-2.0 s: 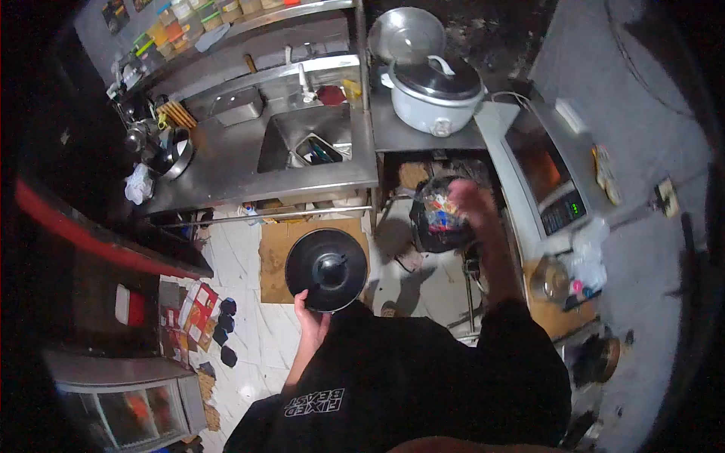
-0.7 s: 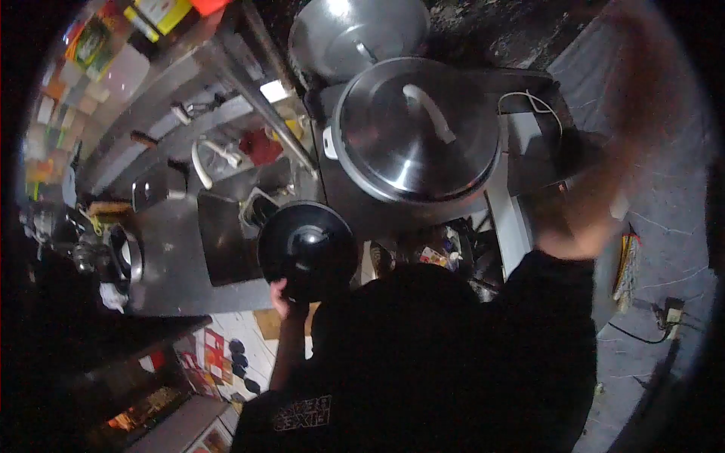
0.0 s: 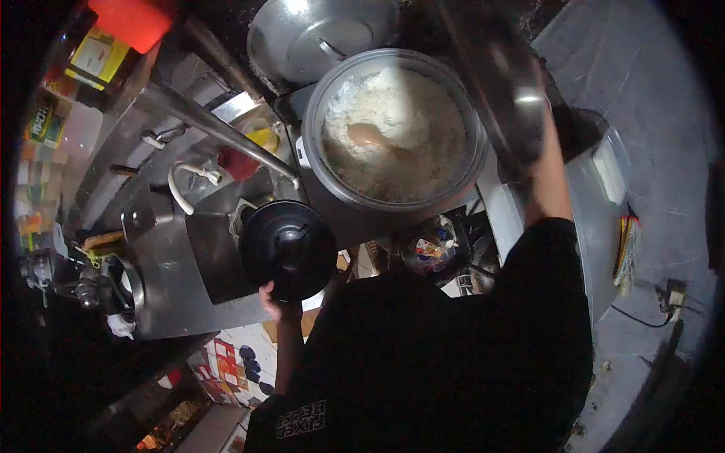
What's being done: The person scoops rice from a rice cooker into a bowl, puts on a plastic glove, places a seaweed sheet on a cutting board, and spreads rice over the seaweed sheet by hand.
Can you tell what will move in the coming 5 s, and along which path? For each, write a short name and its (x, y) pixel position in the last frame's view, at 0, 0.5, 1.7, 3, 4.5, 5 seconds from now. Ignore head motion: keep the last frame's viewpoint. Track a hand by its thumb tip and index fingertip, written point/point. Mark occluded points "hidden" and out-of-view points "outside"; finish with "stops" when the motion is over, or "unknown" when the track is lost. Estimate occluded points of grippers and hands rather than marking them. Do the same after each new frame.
black bowl: (288, 250) (300, 239) (298, 144) (320, 130) (312, 129) (312, 127)
steel rice cooker lid: (498, 91) (495, 111) (479, 110) stops
wooden rice paddle: (374, 137) (374, 137) (373, 132) (392, 132) (371, 164) (386, 181)
left hand: (268, 284)/(271, 263) (278, 272)/(284, 253) (285, 184)/(293, 166) (316, 167)/(302, 157) (308, 162)/(295, 152) (312, 160)/(290, 151)
right hand: (504, 59)/(504, 53) (505, 87)/(504, 79) (384, 139)/(387, 136) (392, 129)/(389, 124) (377, 173)/(376, 172) (403, 191)/(402, 191)

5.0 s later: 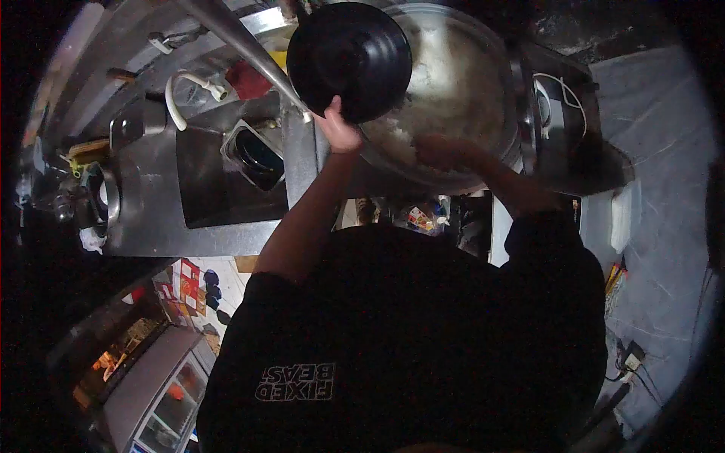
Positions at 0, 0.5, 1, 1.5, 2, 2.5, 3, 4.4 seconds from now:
black bowl: (349, 62) (394, 75) (366, 76) (360, 74) (348, 72) (349, 69) (352, 69) (308, 128)
wooden rice paddle: (410, 145) (420, 63) (474, 85) (422, 105) (407, 94) (399, 116) (391, 138) hidden
left hand: (338, 100)/(314, 83) (350, 86)/(353, 74) (316, 94)/(344, 83) (308, 99)/(330, 81) (310, 104)/(325, 81) (315, 103)/(326, 83) (327, 103)/(310, 85) (280, 152)/(292, 141)
right hand: (426, 162)/(425, 162) (446, 89)/(439, 72) (495, 101)/(491, 88) (477, 103)/(480, 85) (417, 109)/(419, 109) (397, 108)/(396, 102) (393, 146)/(388, 148) (316, 98)/(315, 79)

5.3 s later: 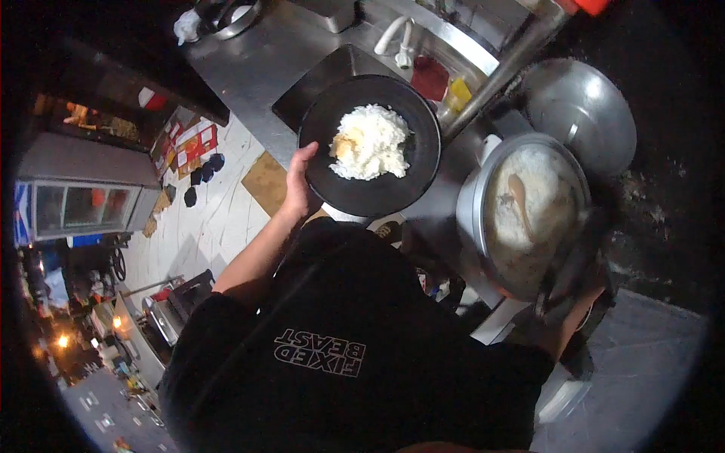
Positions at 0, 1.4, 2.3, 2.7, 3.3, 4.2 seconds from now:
black bowl: (369, 146) (212, 254) (166, 359) (164, 381) (151, 372) hidden
left hand: (308, 143)/(334, 142) (199, 272)/(205, 258) (205, 380)/(208, 377) (275, 392)/(279, 388) outside outside
right hand: (566, 218)/(569, 212) (232, 226)/(232, 230) (156, 342)/(158, 345) (160, 372)/(163, 372) (152, 369)/(154, 368) (159, 394)/(159, 390)

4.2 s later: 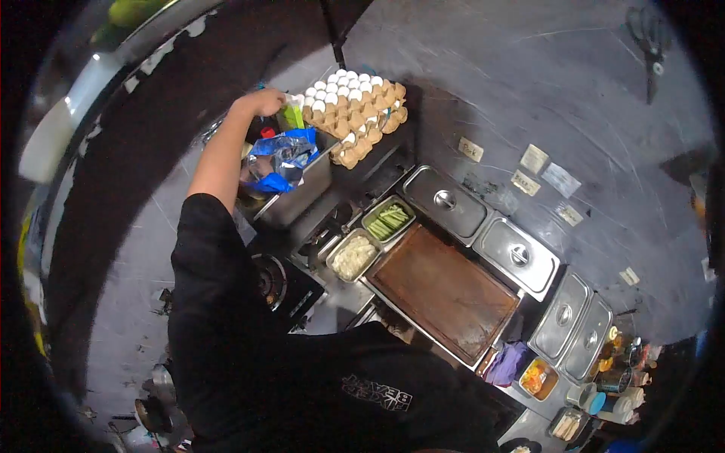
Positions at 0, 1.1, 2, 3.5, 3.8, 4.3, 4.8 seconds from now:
clear plastic glove: hidden (293, 107) (282, 90) (264, 79) (272, 107) (481, 200) outside
left hand: (280, 103)/(282, 102) (289, 117)/(278, 115) (280, 66)/(281, 77) (241, 50)/(247, 49) (266, 39)/(275, 38) (478, 69)/(490, 43) outside/(592, 448)
right hand: (509, 429)/(509, 430) (392, 145)/(394, 137) (293, 106)/(306, 105) (287, 99)/(293, 92) (281, 98)/(284, 88) (542, 218)/(531, 222) outside

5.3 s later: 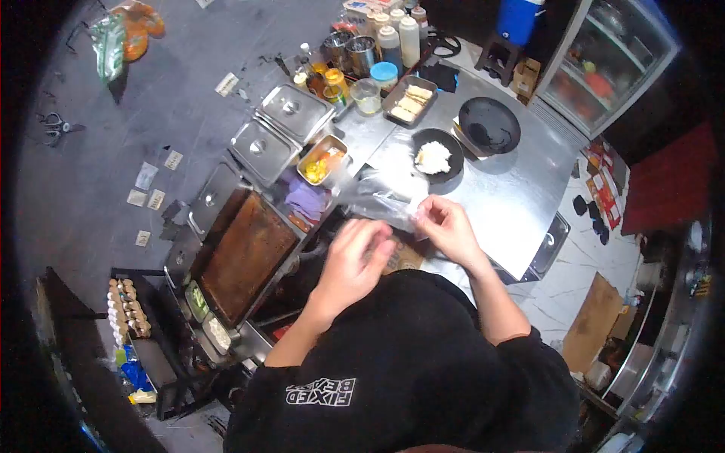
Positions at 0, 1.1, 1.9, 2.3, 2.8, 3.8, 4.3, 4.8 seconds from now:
clear plastic glove: (376, 193) (389, 212) (392, 129) (399, 126) (409, 142) (410, 173) (414, 128) (408, 124)
left hand: (393, 251)/(383, 235) (382, 231)/(366, 232) (426, 202)/(421, 197) (431, 202)/(425, 194) (434, 200)/(426, 198) (432, 205)/(426, 204) (445, 182)/(439, 173) (442, 177)/(434, 180)
right hand: (413, 216)/(422, 223) (483, 359)/(460, 313) (453, 136)/(401, 124) (423, 117)/(390, 106) (426, 131)/(414, 128) (432, 152)/(394, 144) (453, 116)/(412, 107) (442, 106)/(389, 95)

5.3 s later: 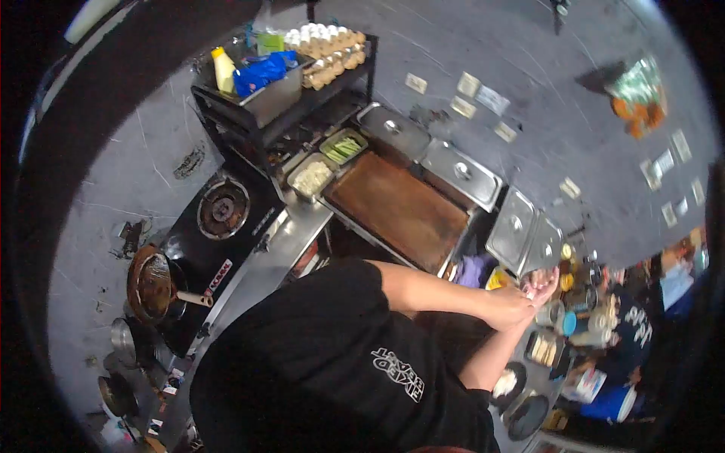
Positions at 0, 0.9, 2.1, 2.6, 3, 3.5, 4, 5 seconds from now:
clear plastic glove: (539, 288) (439, 148) (583, 267) (567, 290) (556, 304) (486, 247) (489, 270) (568, 272)
sesame oil bottle with red cap: hidden (251, 60) (583, 217) (580, 191) (574, 163) (244, 19) hidden hidden
left hand: (516, 322)/(517, 314) (248, 64)/(250, 61) (613, 172)/(584, 167) unknown
right hand: (559, 269)/(549, 282) (446, 125)/(437, 131) (601, 229)/(575, 212) unknown

